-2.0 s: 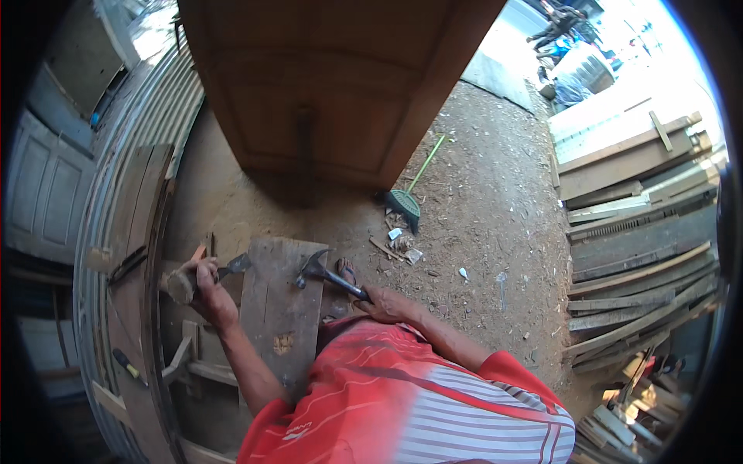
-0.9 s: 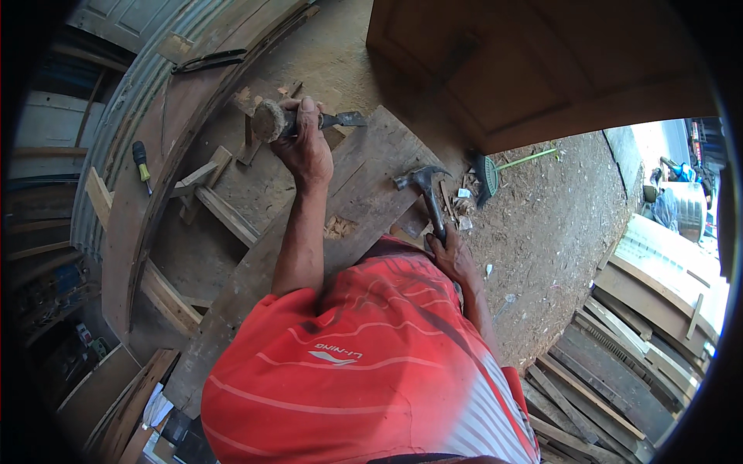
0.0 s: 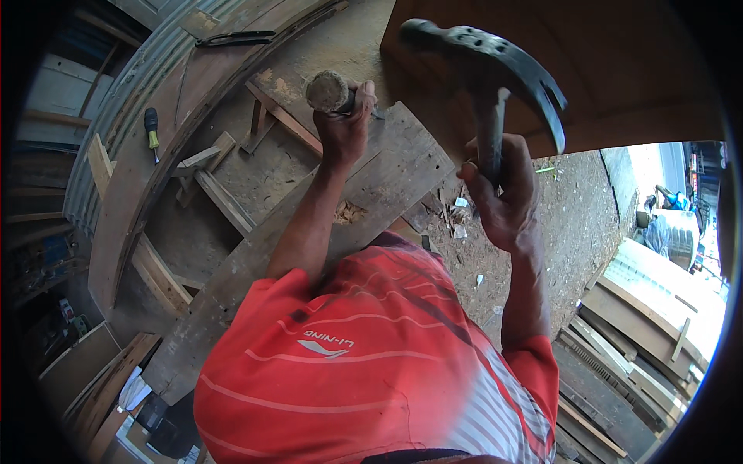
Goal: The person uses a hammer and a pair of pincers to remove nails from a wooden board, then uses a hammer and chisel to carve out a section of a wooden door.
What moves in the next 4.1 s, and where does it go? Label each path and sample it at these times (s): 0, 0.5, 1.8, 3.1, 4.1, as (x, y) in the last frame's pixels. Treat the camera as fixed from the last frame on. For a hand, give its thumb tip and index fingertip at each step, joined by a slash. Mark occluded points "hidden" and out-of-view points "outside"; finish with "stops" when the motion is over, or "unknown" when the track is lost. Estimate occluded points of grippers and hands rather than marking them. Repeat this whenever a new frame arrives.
chisel with dark handle: (341, 99) (357, 86) (361, 90) (330, 139) (482, 102)
claw hammer: (490, 122) (492, 62) (378, 67) (460, 137) (472, 185)
left hand: (371, 85)/(365, 95) (384, 78)/(377, 92) (385, 84)/(375, 89) (335, 130)/(330, 126) (503, 110)/(496, 83)
right hand: (461, 171)/(472, 161) (463, 111)/(476, 94) (419, 105)/(430, 92) (446, 144)/(456, 152) (464, 186)/(465, 194)

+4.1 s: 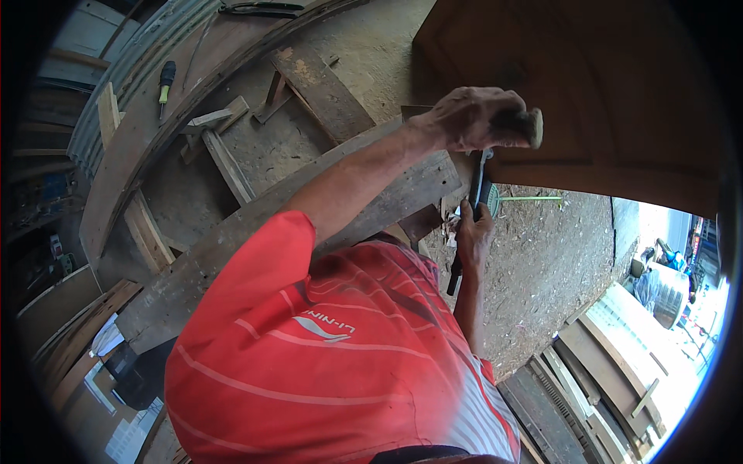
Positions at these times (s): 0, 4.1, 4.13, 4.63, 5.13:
chisel with dark handle: (502, 125) (492, 78) (481, 72) (379, 89) (361, 83)
claw hammer: (474, 203) (479, 264) (478, 263) (468, 257) (447, 254)
left hand: (522, 139)/(521, 109) (495, 109)/(482, 92) (494, 98)/(480, 79) (392, 103)/(379, 82) (381, 98)/(371, 88)
right hand: (465, 202)/(464, 210) (467, 262)/(462, 273) (468, 265)/(462, 275) (459, 258)/(456, 270) (440, 258)/(438, 263)

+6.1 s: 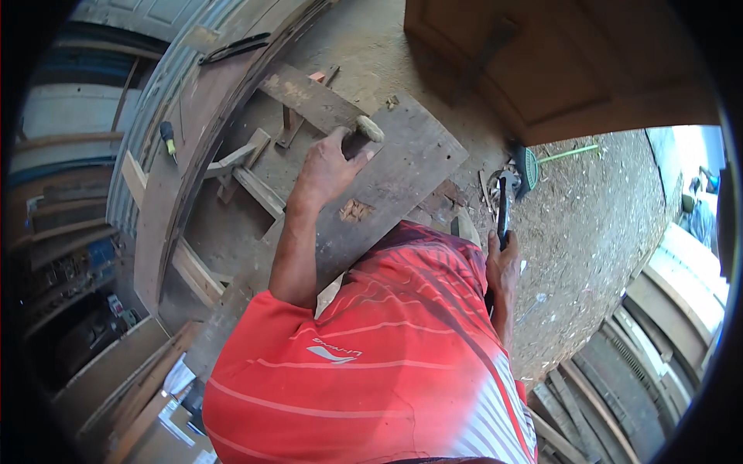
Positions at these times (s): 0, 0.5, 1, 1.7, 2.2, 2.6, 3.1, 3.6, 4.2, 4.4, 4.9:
chisel with dark handle: (352, 144) (379, 189) (357, 192) (348, 193) (346, 195) (342, 226) (358, 129) (355, 107) (474, 139) (476, 127) (473, 108)
claw hammer: (503, 223) (455, 142) (404, 127) (406, 136) (406, 133) (425, 165) (468, 189) (463, 204) (522, 196) (537, 191) (518, 184)
left hand: (370, 154)/(353, 137) (392, 194)/(350, 176) (380, 196)/(337, 186) (379, 195)/(333, 181) (380, 198)/(334, 182) (364, 215)/(347, 218) (398, 115)/(367, 102) (389, 99)/(363, 92) (522, 162)/(533, 126) (517, 146)/(523, 117) (511, 116)/(507, 91)
right hand: (494, 232)/(499, 238) (461, 157)/(464, 144) (422, 139)/(430, 126) (421, 147)/(428, 133) (420, 142)/(429, 131) (446, 174)/(447, 162) (484, 208)/(489, 195) (468, 225)/(478, 221) (515, 202)/(519, 214) (530, 197)/(533, 212) (512, 200)/(517, 215)

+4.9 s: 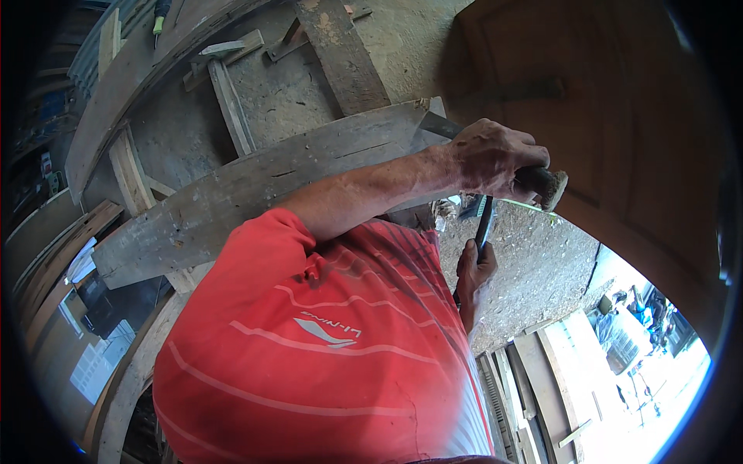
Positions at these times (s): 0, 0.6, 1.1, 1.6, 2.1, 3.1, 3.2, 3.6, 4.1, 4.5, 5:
chisel with dark handle: (497, 160) (500, 149) (503, 147) (507, 132) (503, 128) (500, 124) (500, 123) (500, 120) (515, 83) (388, 67) (381, 76)
claw hammer: (483, 230) (498, 227) (495, 227) (617, 277) (645, 291) (612, 242) (582, 232) (545, 234) (535, 243) (519, 235) (522, 231)
left hand: (525, 190)/(537, 170) (533, 176)/(544, 153) (535, 172)/(545, 149) (544, 151)/(544, 135) (541, 145)/(542, 131) (533, 136)/(534, 124) (530, 136)/(535, 126) (528, 133)/(532, 124) (553, 90)/(537, 76) (399, 2)/(396, 2) (376, 9)/outside
right hand: (471, 240)/(468, 253) (486, 234)/(481, 245) (482, 233)/(479, 244) (629, 268)/(610, 259) (680, 278)/(662, 266) (618, 223)/(604, 227) (583, 220)/(572, 223) (551, 220)/(538, 226) (538, 232)/(526, 236) (519, 224)/(511, 230) (519, 221)/(511, 226)

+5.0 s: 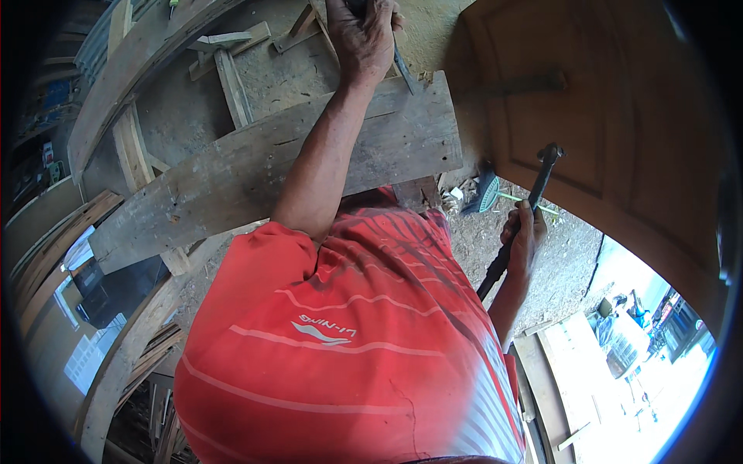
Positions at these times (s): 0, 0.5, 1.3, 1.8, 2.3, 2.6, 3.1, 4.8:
chisel with dark handle: (389, 44) (389, 44) (372, 30) (366, 28) (377, 33) (359, 35) (350, 55) (316, 22)
claw hammer: (528, 211) (530, 205) (599, 31) (588, 18) (626, 25) outside (436, 9) (459, 179)
left hand: outside outside (400, 4)/(387, 22) (400, 8)/(389, 22) (399, 11)/(386, 24) (406, 17)/(394, 27) (361, 28)/(357, 36) (365, 43)/(372, 16)
right hand: (525, 200)/(516, 207) (527, 193)/(520, 206) (550, 25)/(550, 5) outside unknown

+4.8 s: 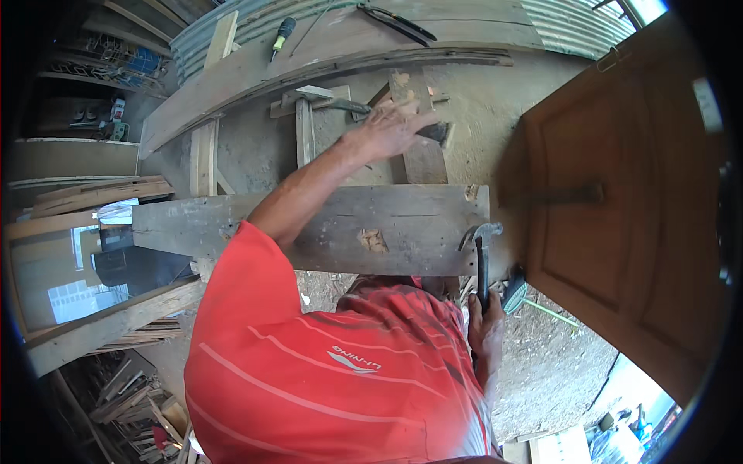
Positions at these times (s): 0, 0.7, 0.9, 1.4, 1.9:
chisel with dark handle: (389, 118) (344, 34) (339, 36) stops
claw hammer: (483, 278) (496, 158) (489, 68) (471, 47) (471, 47)
black pincers: (397, 23) (397, 23) (397, 23) (381, 26) (454, 112)
left hand: (426, 144)/(436, 119) (349, 58)/(365, 30) (351, 70)/(356, 33) (352, 65)/(344, 31) (360, 64)/(357, 21)
right hand: (474, 298)/(479, 298) (482, 163)/(491, 152) (476, 62)/(480, 54) (407, 55)/(409, 34) (450, 143)/(453, 152)

